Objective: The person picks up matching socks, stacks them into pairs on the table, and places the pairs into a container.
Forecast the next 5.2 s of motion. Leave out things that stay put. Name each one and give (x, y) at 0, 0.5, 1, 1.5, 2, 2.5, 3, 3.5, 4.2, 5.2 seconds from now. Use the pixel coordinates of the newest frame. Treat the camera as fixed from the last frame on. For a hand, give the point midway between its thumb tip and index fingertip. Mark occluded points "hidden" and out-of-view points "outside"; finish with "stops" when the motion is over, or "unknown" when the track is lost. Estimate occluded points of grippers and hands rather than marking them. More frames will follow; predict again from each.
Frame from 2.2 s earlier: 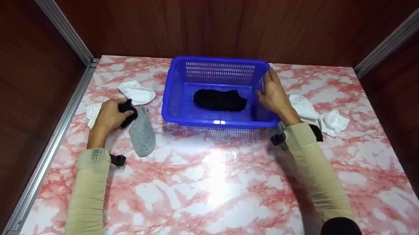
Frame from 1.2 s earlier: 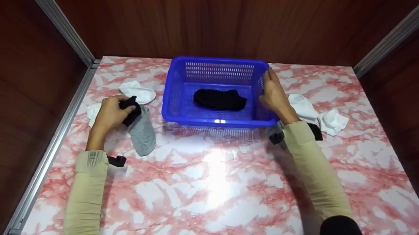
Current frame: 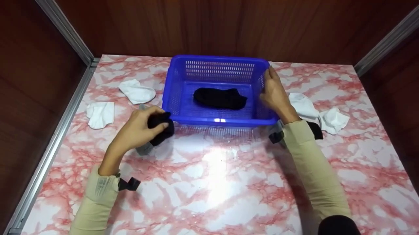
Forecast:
black ankle sock: (161, 128) (192, 149) (213, 164) (217, 165) (223, 179) (220, 181) (224, 168) (225, 168) (228, 158) (229, 154)
left hand: (171, 118) (203, 141) (223, 156) (222, 154) (229, 164) (225, 169) (206, 161) (212, 177) (212, 160) (213, 152)
right hand: (268, 76) (267, 75) (270, 71) (242, 142) (230, 152) (229, 159) (254, 156) (244, 171) (255, 161) (252, 150)

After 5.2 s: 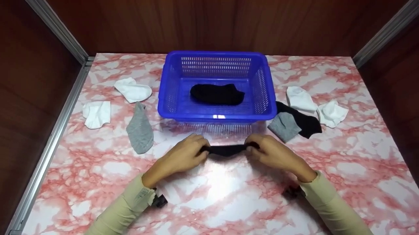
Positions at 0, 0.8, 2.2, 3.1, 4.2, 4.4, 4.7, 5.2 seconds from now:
left hand: (211, 149) (207, 146) (207, 142) (199, 106) (174, 70) (176, 69) (178, 69) (172, 71)
right hand: (250, 146) (248, 148) (250, 147) (282, 125) (300, 108) (299, 111) stops

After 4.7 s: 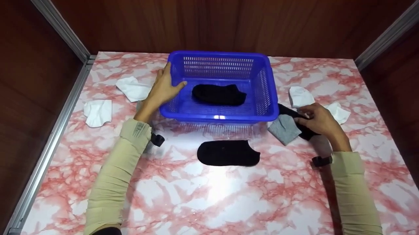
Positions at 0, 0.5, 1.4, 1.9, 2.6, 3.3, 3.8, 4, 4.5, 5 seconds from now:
black ankle sock: (300, 121) (297, 118) (305, 109) (298, 111) hidden (235, 152) (233, 156) (235, 157) (238, 158) (239, 158)
left hand: (180, 69) (174, 71) (175, 71) (176, 70) (176, 69) (195, 92) (222, 145) (226, 155) (228, 160) (226, 156)
right hand: (299, 113) (298, 113) (316, 100) (315, 97) (289, 116) (252, 144) (246, 153) (252, 154) (259, 166) (262, 171)

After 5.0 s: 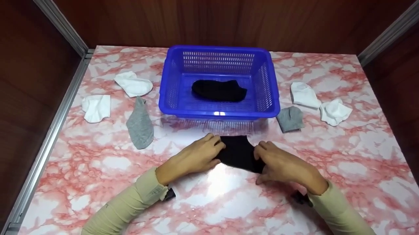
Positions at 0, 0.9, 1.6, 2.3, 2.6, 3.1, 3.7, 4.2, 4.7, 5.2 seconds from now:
black ankle sock: (233, 143) (233, 143) (233, 143) (229, 152) (229, 152) (230, 151) (229, 150) (231, 148) (235, 142) (236, 126)
black ankle sock: (238, 155) (236, 144) (228, 146) (227, 148) (227, 148) (228, 149) (228, 147) (230, 145) (233, 136) (232, 121)
left hand: (225, 152) (225, 135) (208, 140) (210, 140) (209, 137) (209, 139) (208, 141) (208, 137) (210, 127) (208, 113)
right hand: (261, 168) (260, 132) (250, 136) (249, 142) (249, 138) (249, 144) (253, 140) (256, 139) (263, 130) (260, 116)

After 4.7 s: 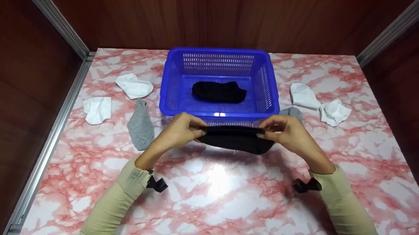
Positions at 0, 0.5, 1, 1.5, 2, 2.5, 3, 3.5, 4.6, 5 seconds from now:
black ankle sock: (234, 141) (233, 127) (231, 108) (226, 92) (223, 82) (220, 79) (219, 87) (218, 90) stops
black ankle sock: (233, 137) (232, 122) (230, 104) (225, 89) (223, 79) (220, 77) (219, 85) (218, 89) stops
left hand: (210, 129) (209, 115) (208, 95) (206, 81) (205, 72) (204, 70) (205, 78) (201, 83) (200, 78) (201, 67)
right hand: (263, 131) (260, 117) (257, 98) (250, 83) (246, 71) (242, 69) (239, 79) (240, 82) (244, 73) (257, 68)

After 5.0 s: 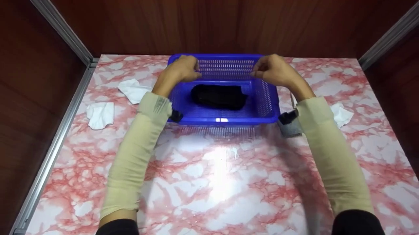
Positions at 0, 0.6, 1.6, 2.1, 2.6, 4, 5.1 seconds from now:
gray ankle sock: (133, 131) (133, 131) (144, 132) (144, 133) (150, 136) (216, 161) (213, 165)
left hand: (202, 73) (187, 67) (148, 107) (146, 117) (153, 120) (213, 145) (201, 154)
right hand: (256, 73) (266, 75) (271, 79) (270, 77) (270, 77) (266, 93) (239, 175)

